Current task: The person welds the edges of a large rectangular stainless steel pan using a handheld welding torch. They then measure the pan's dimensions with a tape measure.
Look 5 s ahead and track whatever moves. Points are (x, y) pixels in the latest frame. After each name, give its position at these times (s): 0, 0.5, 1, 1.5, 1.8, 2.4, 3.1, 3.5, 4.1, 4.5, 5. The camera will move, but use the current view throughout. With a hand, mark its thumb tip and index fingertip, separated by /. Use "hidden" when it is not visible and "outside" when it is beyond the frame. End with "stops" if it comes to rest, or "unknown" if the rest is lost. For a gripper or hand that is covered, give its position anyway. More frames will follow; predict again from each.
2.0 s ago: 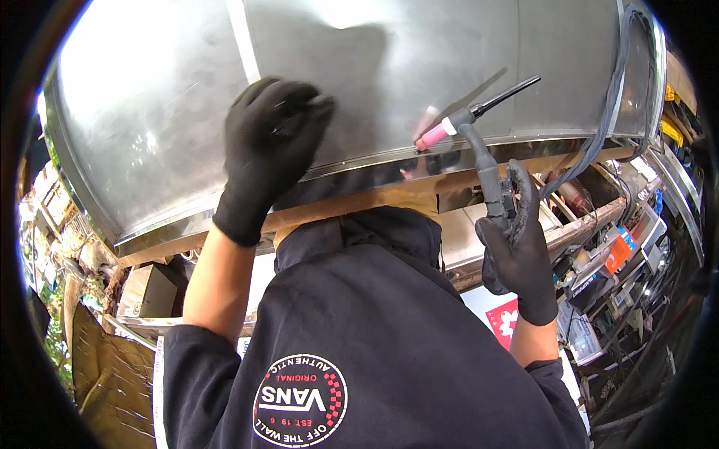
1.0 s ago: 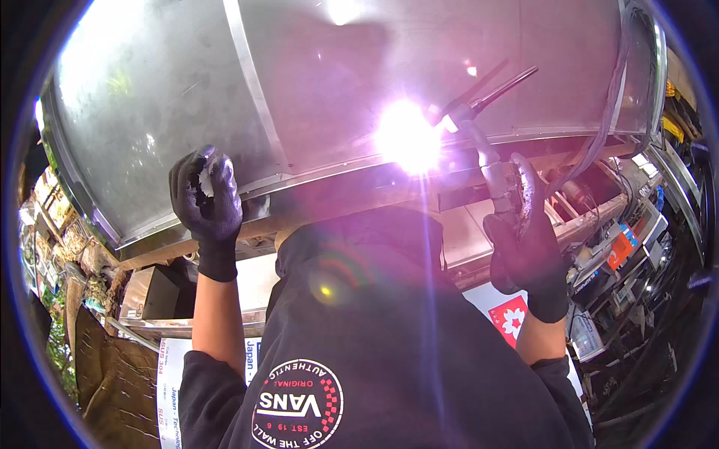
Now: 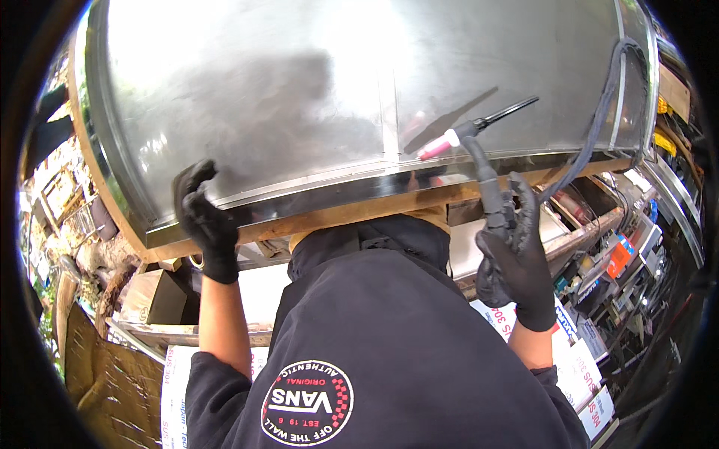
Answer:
TIG welding torch with pink nozzle: (485, 172) (465, 176) (463, 171) (450, 181) (451, 174) (434, 167) (395, 184) (387, 183) (382, 183) (382, 187) (422, 179)
left hand: (282, 212)/(268, 200) (274, 219)/(260, 207) (273, 218)/(260, 205) (271, 223)/(258, 209) (266, 214)/(253, 202) (275, 212)/(262, 198) (307, 145)/(312, 117) (309, 138)/(314, 112) (310, 138)/(313, 109) (307, 138)/(317, 112) (306, 149)/(294, 135)
right hand: (490, 235)/(517, 176) (472, 234)/(492, 174) (472, 230)/(492, 169) (450, 243)/(477, 184) (452, 231)/(474, 167) (425, 237)/(473, 176) (397, 246)/(426, 184) (393, 242)/(416, 185) (387, 245)/(407, 190) (385, 245)/(410, 190) (406, 250)/(452, 191)

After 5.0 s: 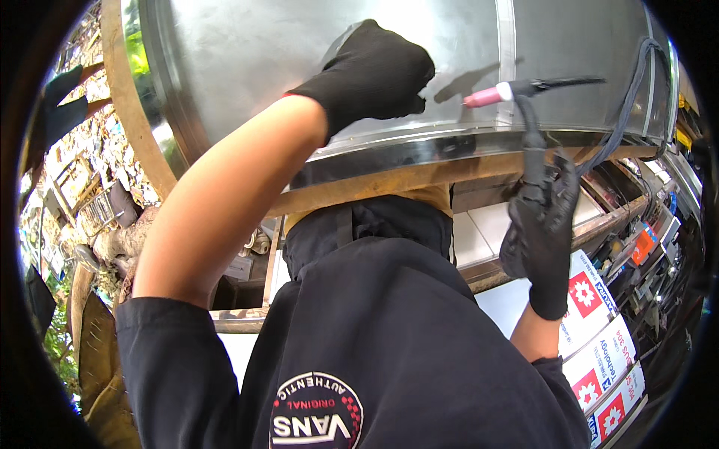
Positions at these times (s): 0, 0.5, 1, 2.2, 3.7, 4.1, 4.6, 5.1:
TIG welding torch with pink nozzle: (534, 139) (479, 146) (485, 145) (486, 149) (351, 167) (354, 158) (364, 159) (355, 163)
left hand: (415, 100)/(402, 85) (250, 126)/(240, 121) (169, 151)/(156, 138) (189, 143)/(154, 131) (251, 138)/(218, 33) (256, 117)/(220, 25) (268, 97)/(222, 23) (277, 109)/(230, 23)
right hand: (519, 205)/(556, 153) (484, 216)/(513, 149) (493, 212)/(516, 145) (488, 217)/(519, 152) (369, 238)/(380, 160) (369, 223)/(393, 146) (373, 224)/(399, 156) (365, 220)/(384, 156)

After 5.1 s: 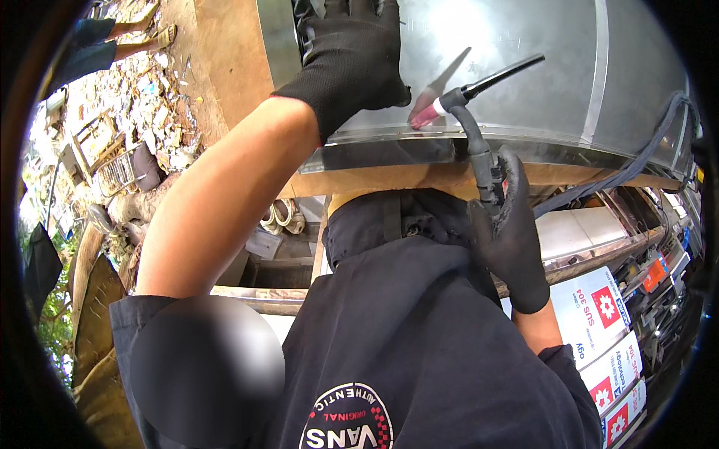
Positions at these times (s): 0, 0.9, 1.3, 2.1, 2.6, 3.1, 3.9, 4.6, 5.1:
TIG welding torch with pink nozzle: (479, 148) (479, 148) (480, 148) (494, 154) (510, 189) (512, 193) (517, 194) (567, 172) (637, 99)
left hand: (400, 78)/outside (392, 83)/outside (402, 75)/outside (383, 56)/outside (404, 76)/outside (420, 89)/(409, 26) (415, 80)/(414, 8) (267, 4)/outside (304, 69)/(276, 77)
right hand: (478, 203)/(508, 148) (478, 207)/(509, 150) (478, 207)/(508, 151) (492, 218)/(524, 157) (488, 246)/(537, 199) (486, 248)/(536, 205) (490, 248)/(538, 203) (541, 223)/(593, 185) (631, 150)/(638, 112)

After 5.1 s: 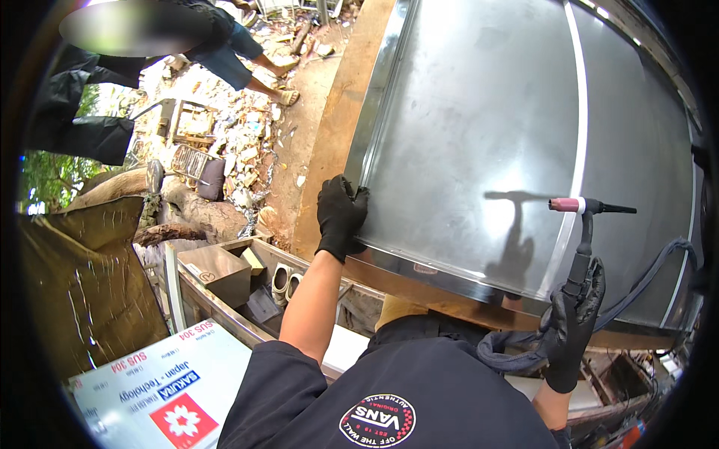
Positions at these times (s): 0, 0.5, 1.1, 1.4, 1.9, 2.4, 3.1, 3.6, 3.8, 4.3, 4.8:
TIG welding torch with pink nozzle: (584, 248) (546, 235) (477, 241) (473, 254) (423, 241) (415, 240) (404, 239) (404, 240) (406, 243) (405, 235) (412, 233)
left hand: (365, 191)/(348, 187) (358, 201)/(346, 194) (364, 201)/(342, 193) (384, 185)/(379, 168) (360, 198)/(363, 186) (338, 204)/(372, 197) (339, 201)/(369, 199) (366, 212)/(382, 206) (348, 203)/(364, 195) (339, 203)/(370, 198) (343, 208)/(368, 200)
right hand: (565, 288)/(590, 261) (536, 284)/(560, 241) (473, 282)/(506, 244) (456, 292)/(495, 264) (427, 286)/(452, 244) unknown

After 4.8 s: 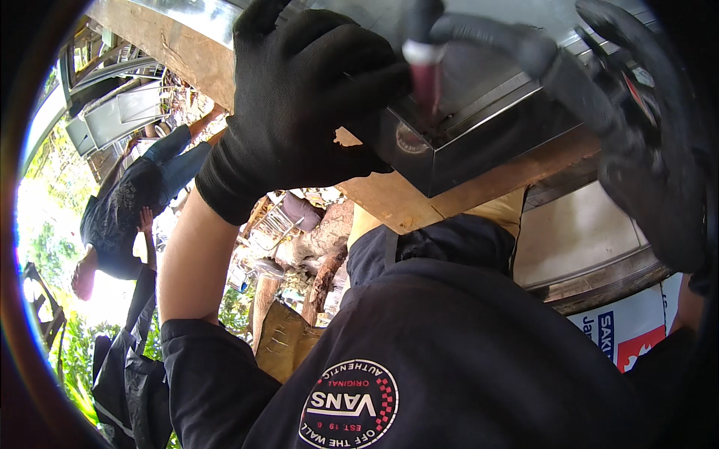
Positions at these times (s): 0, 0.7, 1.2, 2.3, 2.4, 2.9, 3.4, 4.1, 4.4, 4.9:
TIG welding torch with pink nozzle: (537, 54) (538, 86) (533, 108) hidden hidden hidden hidden hidden hidden hidden
left hand: (380, 141)/(393, 85) (370, 152)/(403, 94) (369, 164)/(402, 104) outside/(230, 4) outside/(232, 1) outside outside outside outside outside
right hand: (557, 137)/(494, 19) (455, 90)/outside (522, 141)/(460, 12) unknown

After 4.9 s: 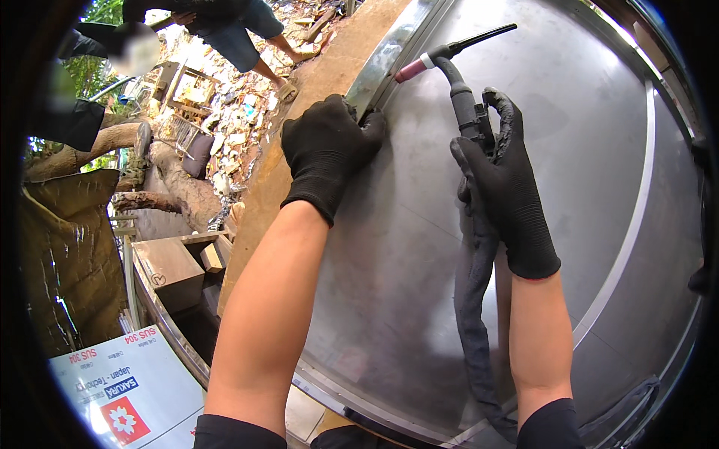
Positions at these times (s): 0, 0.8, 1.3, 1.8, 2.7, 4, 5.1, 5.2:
TIG welding torch with pink nozzle: (461, 92) (465, 93) (472, 92) (483, 94) (521, 117) (517, 144) hidden hidden
left hand: (373, 116)/(341, 122) (367, 122)/(335, 126) (349, 113)/(319, 117) (348, 111)/(314, 112) (359, 119)/(330, 115) (339, 165)/(325, 138) (549, 445)/(550, 439) (551, 447)/(552, 442)
right hand: (459, 143)/(486, 102) (455, 141)/(479, 110) (448, 137)/(475, 114) (452, 138)/(479, 114) (493, 135)/(519, 126) outside outside outside

